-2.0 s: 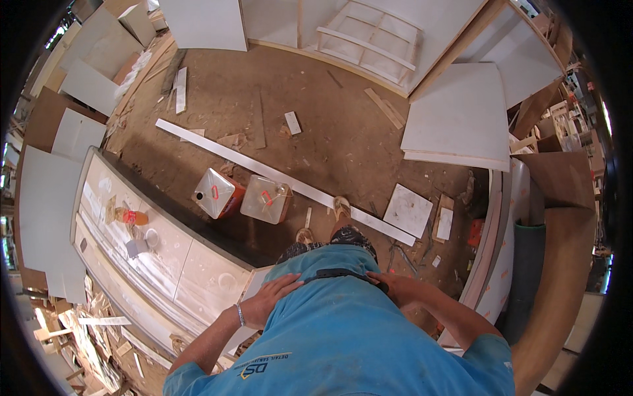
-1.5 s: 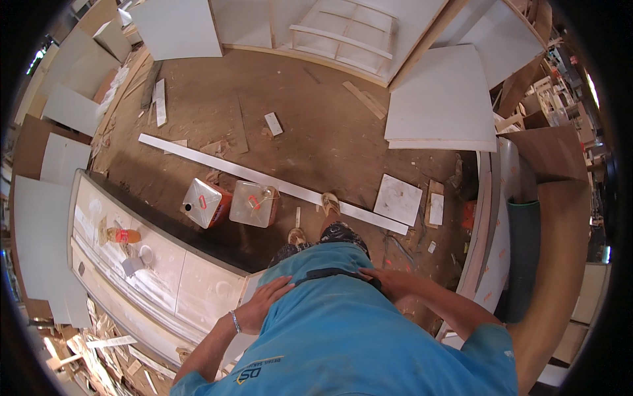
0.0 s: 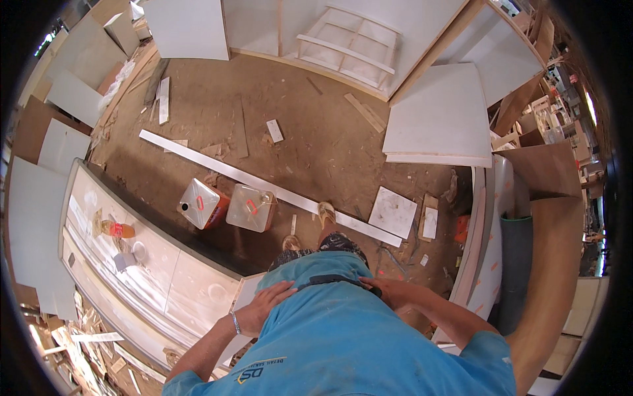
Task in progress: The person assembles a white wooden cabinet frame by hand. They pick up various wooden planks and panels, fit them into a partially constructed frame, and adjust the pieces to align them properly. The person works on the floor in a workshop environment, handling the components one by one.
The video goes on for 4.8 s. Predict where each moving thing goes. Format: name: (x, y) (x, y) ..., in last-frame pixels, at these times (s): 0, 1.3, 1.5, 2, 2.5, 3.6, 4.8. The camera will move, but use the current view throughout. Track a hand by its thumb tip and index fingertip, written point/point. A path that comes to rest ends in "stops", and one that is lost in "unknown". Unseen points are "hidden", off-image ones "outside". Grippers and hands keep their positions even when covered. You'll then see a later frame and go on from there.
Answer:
large white panel: (439, 113) (439, 113) (439, 113) (439, 113) (446, 116) (434, 97) (450, 150)
left hand: (285, 333)/(296, 290) (291, 319)/(311, 279) (301, 307)/(325, 266) (340, 218)/(356, 195) (382, 147)/(384, 147) (421, 85)/(415, 84) (452, 104)/(448, 104)
right hand: (374, 314)/(358, 279) (381, 319)/(370, 283) (391, 317)/(381, 279) (463, 177)/(466, 173) (477, 161)/(483, 169) (460, 101)/(464, 106) (503, 151)/(503, 150)

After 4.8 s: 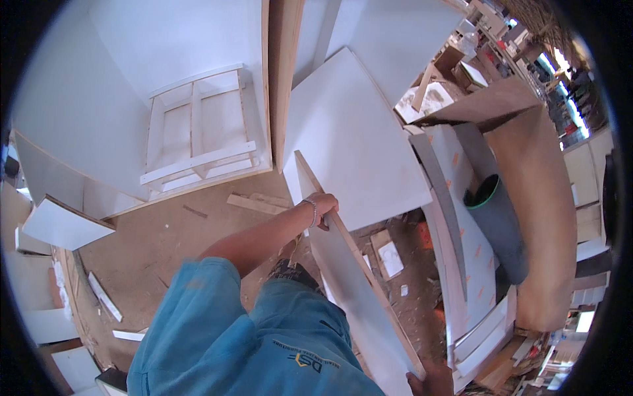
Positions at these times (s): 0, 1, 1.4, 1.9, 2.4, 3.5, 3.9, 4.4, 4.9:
large white panel: (361, 287) (198, 164) (177, 109) (155, 76) (162, 52) (171, 49) (173, 50) (173, 66) (175, 81)
left hand: (337, 206)/(332, 203) (51, 98)/(55, 98) (76, 36)/(77, 35) (87, 7)/(86, 12) outside/(92, 1) (84, 47)/(87, 47) (91, 54)/(92, 57) (97, 68)/(98, 70) (101, 88)/(99, 91)
right hand: (412, 376)/(421, 351) (257, 346)/(261, 326) (182, 229)/(180, 202) (161, 106)/(163, 86) (163, 39)/(166, 27) outside (178, 9)/(176, 3) (179, 22)/(178, 18) (187, 40)/(182, 39)

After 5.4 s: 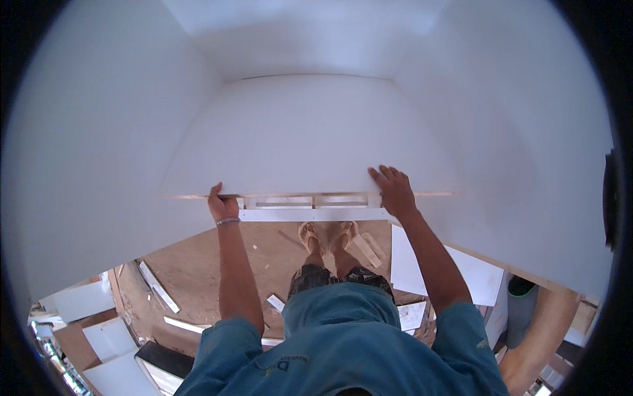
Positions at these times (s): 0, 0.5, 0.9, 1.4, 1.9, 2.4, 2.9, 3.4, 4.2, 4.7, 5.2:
large white panel: (312, 137) (299, 154) (302, 159) (312, 162) (308, 168) (330, 191) (337, 202) (333, 196) (319, 211) stops
white support board with bare edge: (314, 202) (314, 202) (314, 202) (314, 202) (314, 202) (314, 202) (314, 202) (314, 202) (319, 200) (325, 201) (330, 192)
left hand: (220, 182)/(219, 181) (244, 222)/(243, 219) (249, 222)/(253, 224) (247, 222)/(253, 226) (246, 217)/(251, 216) (242, 213)/(245, 205) (239, 209)/(240, 205) (239, 210)/(240, 204) (326, 216)/(320, 210) (328, 214)/(323, 215) (299, 216)/(301, 212)
right hand: (386, 188)/(374, 168) (365, 223)/(360, 205) (355, 229)/(351, 211) (352, 230)/(348, 214) (345, 231)/(349, 213) (354, 219)/(357, 214) (375, 221)/(377, 219) (374, 217)/(377, 217) (317, 211)/(319, 209) (319, 210)/(321, 209) (322, 205)/(328, 204)

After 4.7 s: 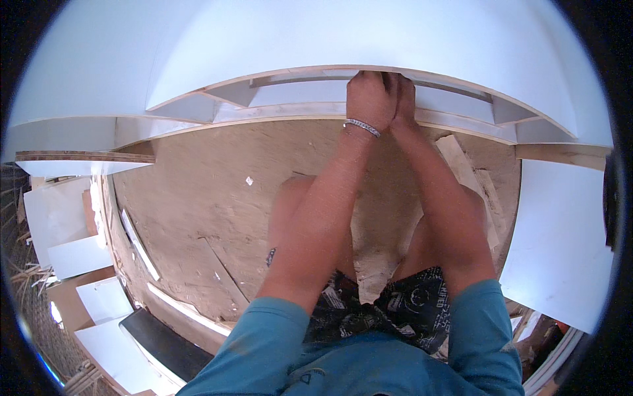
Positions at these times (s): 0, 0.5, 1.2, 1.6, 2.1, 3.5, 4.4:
large white panel: (366, 32) (366, 32) (235, 1) outside outside outside outside
small plank, white on one side: (281, 297) (281, 297) (281, 297) (281, 297) (281, 297) (199, 117) (207, 94)
white support board with bare edge: (386, 79) (384, 68) (398, 57) (394, 52) (415, 58) (395, 78) (387, 78)
left hand: (395, 72)/(381, 82) (305, 52)/(316, 52) (243, 53)/(240, 59) (207, 61)/(209, 68) (214, 44)/(226, 61) (207, 119)/(215, 106) (200, 87)/(216, 68)
right hand: (372, 82)/(377, 82) (379, 71)/(393, 74) (452, 65)/(455, 69) (453, 58)/(457, 62) (427, 65)/(434, 66) (398, 60)/(417, 71) (395, 64)/(417, 68)

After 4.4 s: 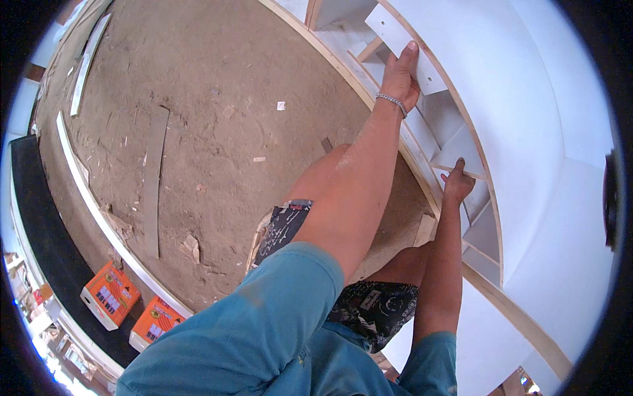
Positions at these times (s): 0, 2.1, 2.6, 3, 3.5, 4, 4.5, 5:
small plank, white on one side: (405, 49) (387, 50) (355, 32) (324, 10) (348, 140) (408, 141) (371, 168) (363, 198)
left hand: (411, 42)/(411, 39) (385, 34)/(398, 38) (350, 13)/(366, 19) outside/(336, 11) (371, 144)/(363, 133) (422, 139)/(416, 148) (401, 108)/(387, 97) (357, 45)/(339, 35)
right hand: (460, 156)/(460, 167) (366, 192)/(370, 185) (355, 201)/(351, 196) (394, 166)/(392, 154) (390, 166)/(391, 155) (405, 178)/(405, 169) (394, 174)/(393, 170) (385, 185)/(385, 177)

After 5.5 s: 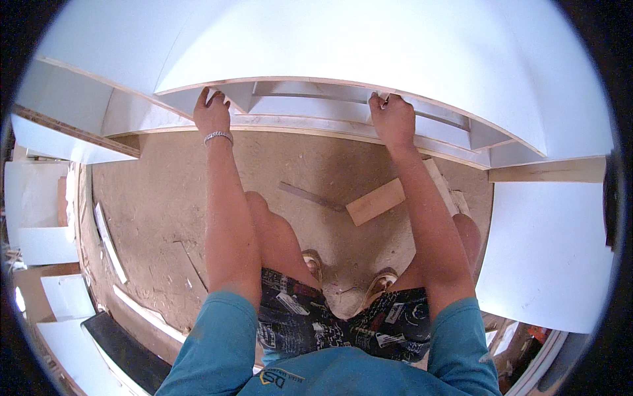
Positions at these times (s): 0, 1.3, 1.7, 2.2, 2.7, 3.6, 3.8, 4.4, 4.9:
left hand: (222, 93)/(209, 87) (364, 120)/(357, 112) (360, 126)/(352, 117) (343, 114)/(337, 109) (345, 130)/(337, 121) (351, 131)/(343, 121) (344, 132)/(335, 122) (336, 135)/(328, 124) (332, 130)/(326, 122)
right hand: (373, 96)/(384, 103) (391, 213)/(386, 186) (380, 206)/(373, 191) (434, 158)/(439, 157) (485, 142)/(491, 133) (482, 148)/(485, 136) (486, 137)/(488, 125) (468, 142)/(472, 136) (460, 155)/(456, 155)

